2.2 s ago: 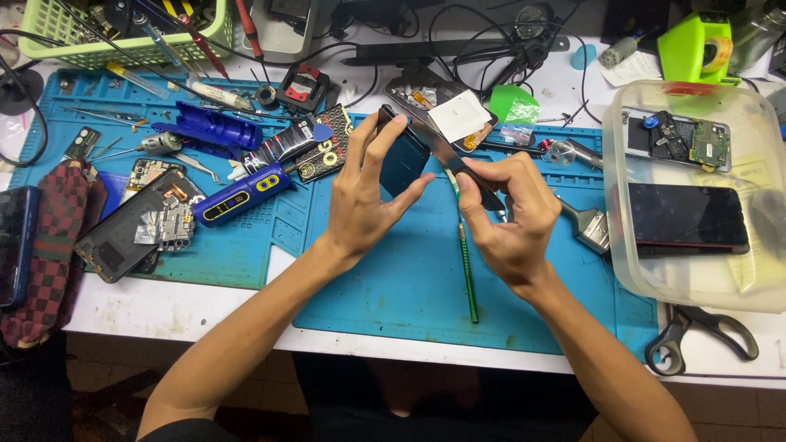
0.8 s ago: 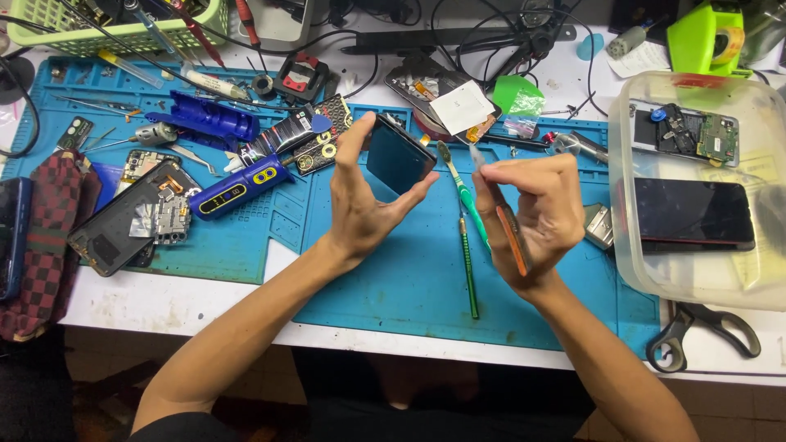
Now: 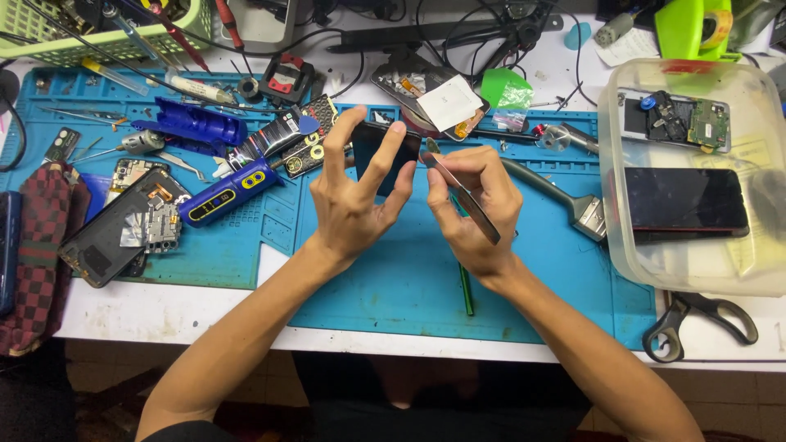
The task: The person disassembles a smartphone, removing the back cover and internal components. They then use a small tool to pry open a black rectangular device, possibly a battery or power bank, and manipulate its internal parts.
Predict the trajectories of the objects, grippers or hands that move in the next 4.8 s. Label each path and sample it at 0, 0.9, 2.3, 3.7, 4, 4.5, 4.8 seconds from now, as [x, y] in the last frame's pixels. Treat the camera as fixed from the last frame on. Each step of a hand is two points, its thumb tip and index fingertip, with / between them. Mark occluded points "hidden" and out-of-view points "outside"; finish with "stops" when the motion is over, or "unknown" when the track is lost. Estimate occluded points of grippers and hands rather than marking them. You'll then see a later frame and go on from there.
black phone screen assembly: [382, 157] [380, 166] [386, 171] [385, 180] [392, 175] [397, 171] [389, 179]
orange and black craft knife: [463, 196] [450, 199] [435, 211] [431, 218] [436, 212] [446, 200] [445, 200]
left hand: [413, 162]/[405, 125] [394, 157]/[394, 137] [389, 163]/[392, 160] [371, 171]/[377, 170] [381, 168]/[389, 165] [379, 157]/[389, 158] [365, 158]/[374, 162]
right hand: [434, 170]/[440, 166] [428, 170]/[432, 167] [416, 168]/[423, 183] [405, 181]/[413, 192] [414, 171]/[421, 184] [420, 166]/[424, 173] [406, 172]/[412, 171]

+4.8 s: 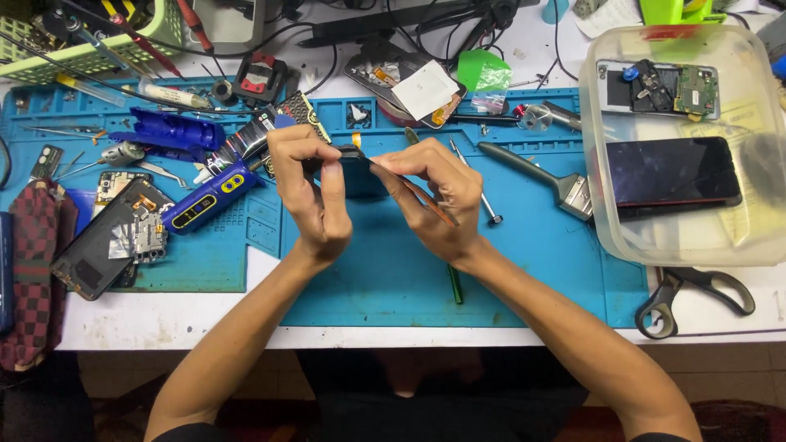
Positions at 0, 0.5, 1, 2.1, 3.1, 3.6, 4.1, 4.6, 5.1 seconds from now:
black phone screen assembly: [356, 174] [355, 171] [359, 167] [345, 170] [341, 175] [334, 174] stops
orange and black craft knife: [416, 192] [411, 205] [411, 200] [408, 197] [407, 184] [400, 189] [402, 206] stops
left hand: [328, 155]/[339, 158] [335, 158]/[346, 157] [349, 153]/[363, 152] [320, 139]/[329, 141] [368, 153]/[338, 146] [357, 137]/[329, 142] [368, 148]/[345, 150] [341, 133]/[320, 131] [353, 140]/[340, 130]
right hand: [375, 166]/[380, 165] [378, 170]/[388, 177] [381, 156]/[390, 166] [371, 169]/[376, 173] [383, 182]/[384, 175] [385, 184]/[386, 186] [387, 200]/[387, 205] [382, 199]/[381, 193] [383, 203]/[386, 202]

